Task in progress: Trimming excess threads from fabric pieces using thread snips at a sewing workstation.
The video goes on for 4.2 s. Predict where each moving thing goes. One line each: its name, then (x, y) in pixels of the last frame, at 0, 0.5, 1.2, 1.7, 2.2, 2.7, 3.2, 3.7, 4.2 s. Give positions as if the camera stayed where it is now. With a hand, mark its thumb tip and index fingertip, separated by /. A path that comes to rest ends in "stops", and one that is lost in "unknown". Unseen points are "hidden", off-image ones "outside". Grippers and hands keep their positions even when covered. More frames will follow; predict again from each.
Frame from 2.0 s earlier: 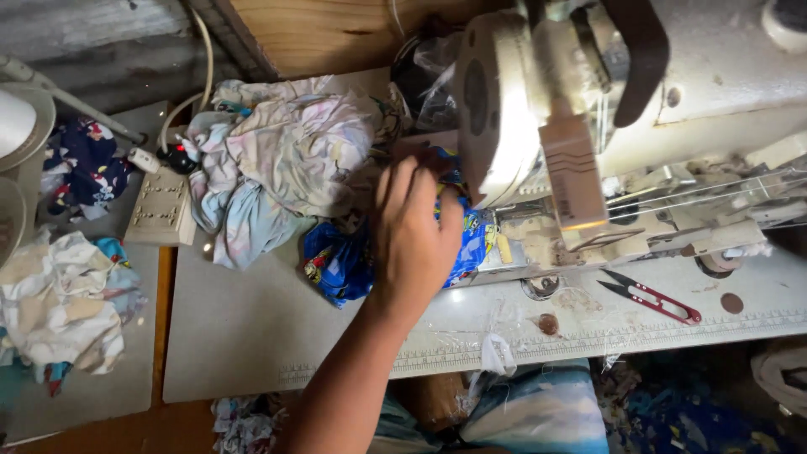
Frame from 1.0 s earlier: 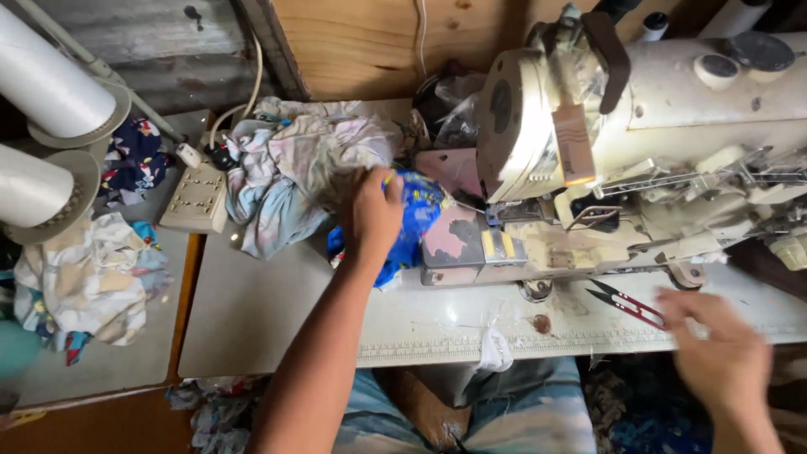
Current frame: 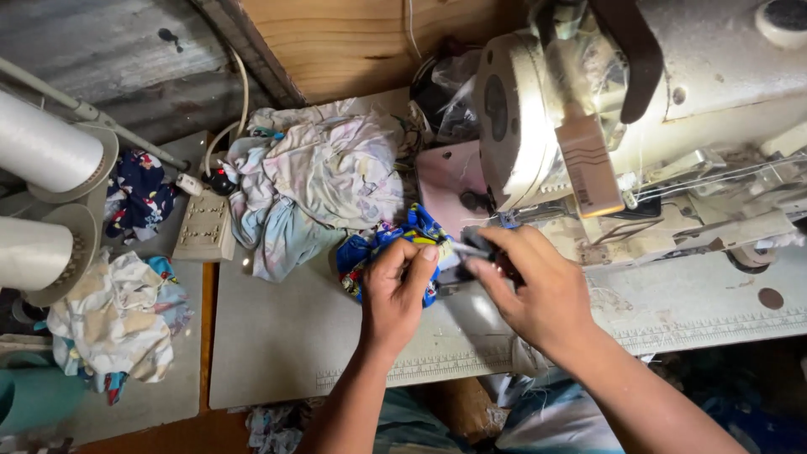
blue cartoon-print garment: (385, 252) (378, 274) (389, 273) (391, 276) (391, 278) (391, 281) (400, 297) (399, 299) (393, 294)
red thread snips: (485, 252) (493, 312) (485, 294) (487, 307) (487, 307) (488, 338) (500, 352) (481, 341) (513, 344)
left hand: (428, 252)/(425, 280) (454, 303)/(455, 281) (428, 311)/(431, 321) (435, 334)/(440, 331) (441, 344)/(442, 336) (424, 337)/(430, 335) (411, 357)/(421, 366) (426, 368)/(434, 374) (449, 347)/(427, 335)
right hand: (473, 264)/(478, 231) (463, 310)/(454, 305) (474, 303)/(476, 284) (476, 320)/(482, 315) (476, 316)/(484, 312) (471, 336)/(474, 310) (475, 369)/(486, 327) (473, 349)/(484, 325) (483, 329)/(478, 332)

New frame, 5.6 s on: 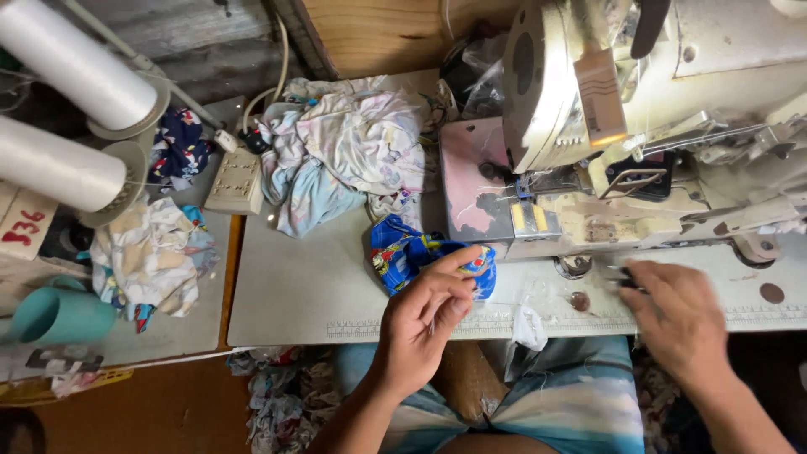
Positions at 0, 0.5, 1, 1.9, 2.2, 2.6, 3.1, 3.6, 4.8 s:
red thread snips: (630, 280) (728, 283) stops
white pastel-print garment: (366, 139) (366, 139) (356, 140) (492, 426) (463, 390) (393, 257) (425, 285) stops
left hand: (465, 302)/(472, 300) (491, 343)/(523, 331) (295, 155)/(294, 145) (433, 437)/(438, 423) (362, 406)/(349, 402) (453, 268)/(466, 265) (520, 309)/(515, 311) (502, 324)/(497, 324) (482, 329)/(500, 312)

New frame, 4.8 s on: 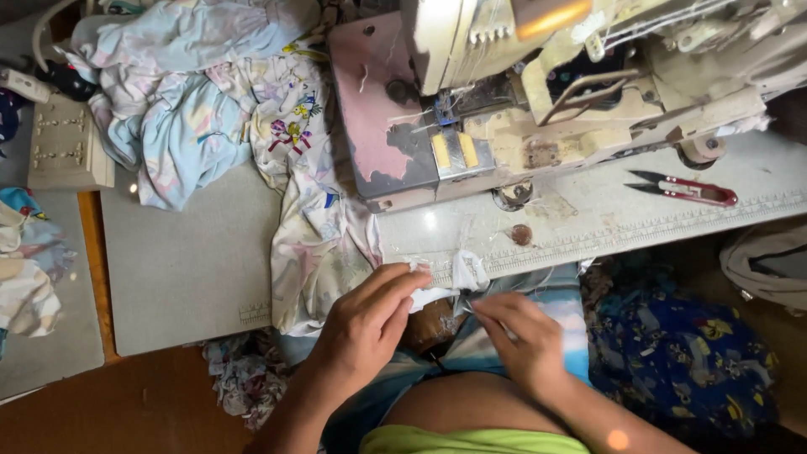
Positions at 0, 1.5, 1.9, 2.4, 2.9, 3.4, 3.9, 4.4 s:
white pastel-print garment: (323, 259) (318, 259) (333, 263) (335, 277) (341, 277) (332, 280) stops
left hand: (409, 299)/(427, 277) (430, 304)/(464, 262) (444, 332)/(450, 337) (449, 346)/(470, 337) (391, 343)/(393, 345) (354, 376)/(355, 365) (372, 365)/(362, 362) (379, 378)/(369, 364)
right hand: (484, 313)/(482, 305) (516, 237)/(521, 223) (590, 233)/(600, 208) (466, 366)/(456, 330) (468, 333)/(471, 349) (440, 356)/(427, 344) (418, 376)/(406, 361) (429, 371)/(413, 353)

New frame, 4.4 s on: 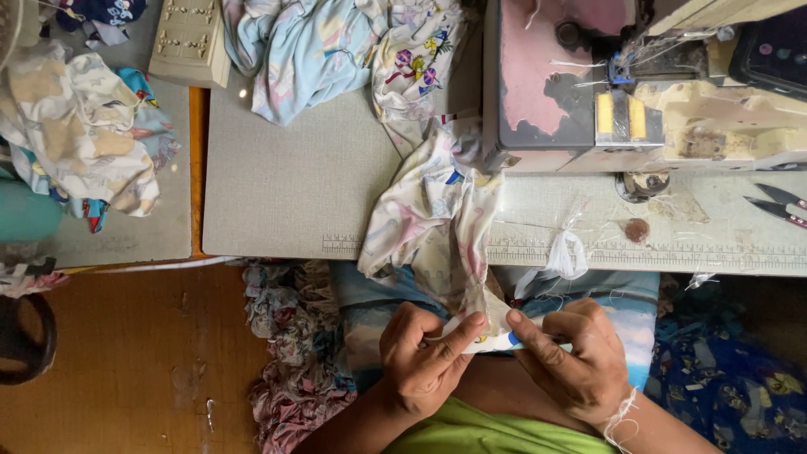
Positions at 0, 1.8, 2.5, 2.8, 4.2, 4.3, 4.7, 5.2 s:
white pastel-print garment: (439, 224) hidden (561, 182) (528, 168) (515, 152) (512, 154) (450, 68) (541, 169)

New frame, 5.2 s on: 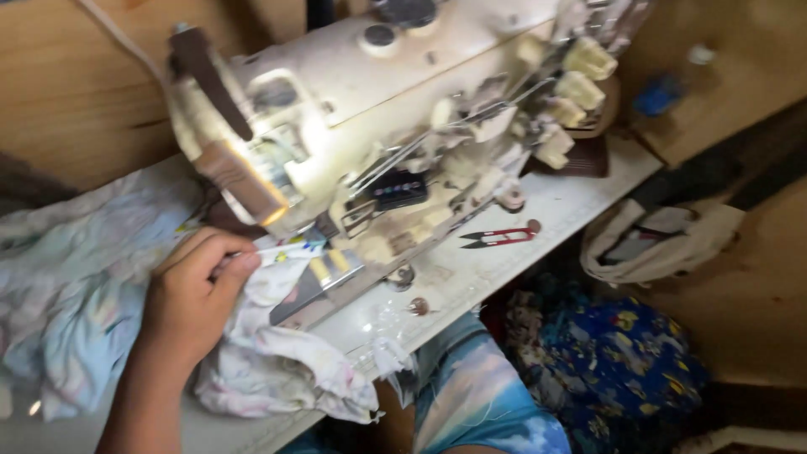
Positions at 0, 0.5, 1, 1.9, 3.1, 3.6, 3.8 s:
white pastel-print garment: (277, 340) (270, 349) (274, 370) (298, 333) (262, 307) (293, 309) (224, 308)
left hand: (249, 255)/(252, 258) (247, 261)/(246, 269) (276, 275)/(241, 291) (249, 369)/(223, 351) (278, 257)/(264, 262) (308, 291)/(302, 279) (315, 294)/(318, 304)

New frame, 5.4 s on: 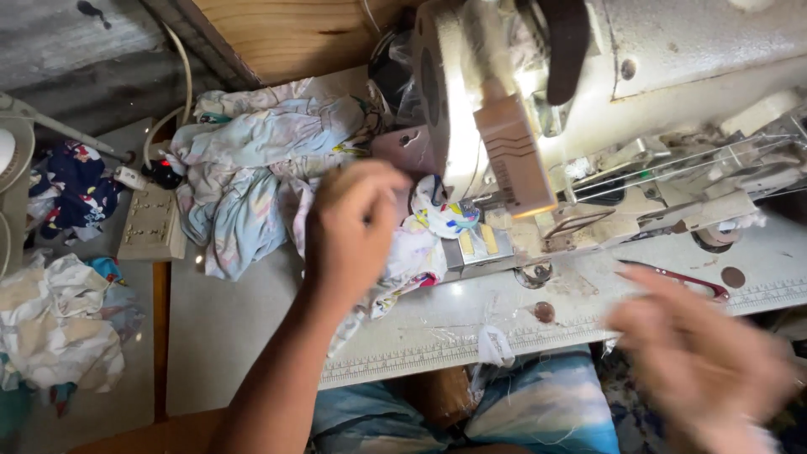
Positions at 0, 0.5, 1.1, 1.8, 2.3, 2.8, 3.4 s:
red thread snips: (678, 279) (678, 279) (678, 279) (615, 265) (419, 252) (441, 327) (421, 327)
white pastel-print garment: (397, 252) (354, 268) (330, 237) (309, 276) (309, 255) (314, 275) (313, 288)
left hand: (391, 192)/(409, 185) (450, 205)/(441, 200) (418, 143)/(419, 147) (392, 274)/(371, 265) (368, 277)/(367, 297) (359, 321)/(353, 336) (345, 335)/(345, 346)

